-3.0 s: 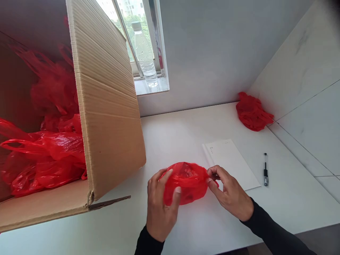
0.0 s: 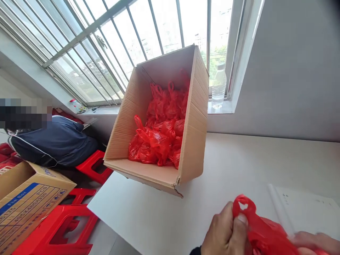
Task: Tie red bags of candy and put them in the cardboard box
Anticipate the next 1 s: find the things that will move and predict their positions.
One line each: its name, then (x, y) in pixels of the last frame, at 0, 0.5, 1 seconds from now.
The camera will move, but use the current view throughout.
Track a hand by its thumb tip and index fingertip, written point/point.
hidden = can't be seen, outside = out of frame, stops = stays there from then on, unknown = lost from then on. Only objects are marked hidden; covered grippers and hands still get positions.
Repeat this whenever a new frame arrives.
red plastic candy bag: (261, 231) (267, 239) (260, 234)
left hand: (246, 234)/(244, 215) (283, 245)/outside (264, 212)/(265, 221)

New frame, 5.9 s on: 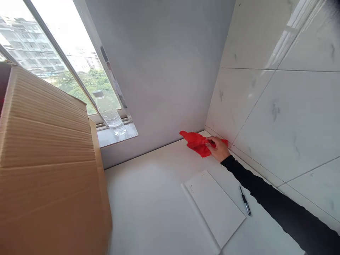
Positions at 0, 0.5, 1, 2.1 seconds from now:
red plastic candy bag: (198, 142) outside outside outside
right hand: (205, 142)/(206, 140) (198, 235)/(186, 236) (198, 251)/(195, 250) (221, 254)/outside

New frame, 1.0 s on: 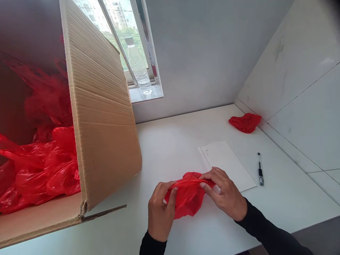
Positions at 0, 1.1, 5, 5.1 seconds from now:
red plastic candy bag: (188, 196) (198, 197) (174, 232) (184, 243)
left hand: (175, 188)/(178, 185) (176, 199)/(166, 205) (193, 216)/(200, 226) (183, 213)/(197, 212)
right hand: (204, 184)/(201, 183) (227, 186)/(220, 188) unknown

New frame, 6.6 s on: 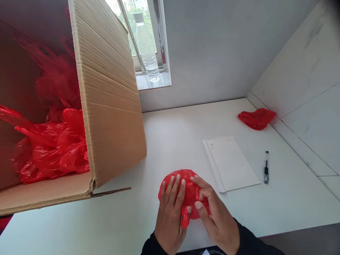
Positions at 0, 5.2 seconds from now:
red plastic candy bag: (258, 118) (253, 109)
right hand: (200, 200)/(197, 196) (251, 112)/(255, 109)

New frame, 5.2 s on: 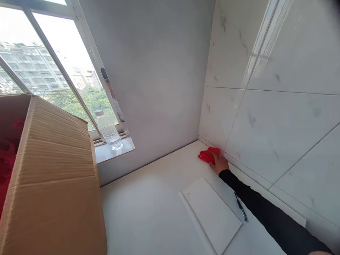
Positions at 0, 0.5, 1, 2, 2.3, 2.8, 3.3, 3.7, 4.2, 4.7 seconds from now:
red plastic candy bag: (209, 155) (193, 201) outside outside outside outside outside outside outside outside
right hand: (210, 157)/(212, 153) (198, 186)/(198, 190) (189, 237)/(188, 237) (192, 231)/(185, 220) (190, 237)/(189, 239) (199, 223)/(197, 223) (194, 254)/(191, 248) (202, 240)/(199, 225) outside/(207, 242) (206, 240)/(208, 246)

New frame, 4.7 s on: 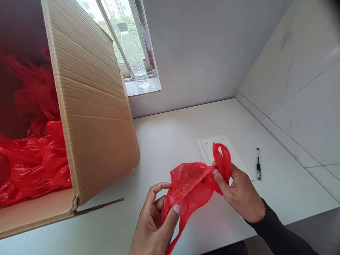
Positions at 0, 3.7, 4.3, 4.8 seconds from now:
red plastic candy bag: (191, 187) (182, 211) (191, 208) (196, 208)
left hand: (179, 199)/(169, 185) (191, 212)/(196, 209) (184, 194)/(190, 184) (189, 206)/(196, 193)
right hand: (214, 170)/(213, 174) (199, 209)/(191, 186) (190, 186)/(179, 179) (190, 181)/(189, 185)

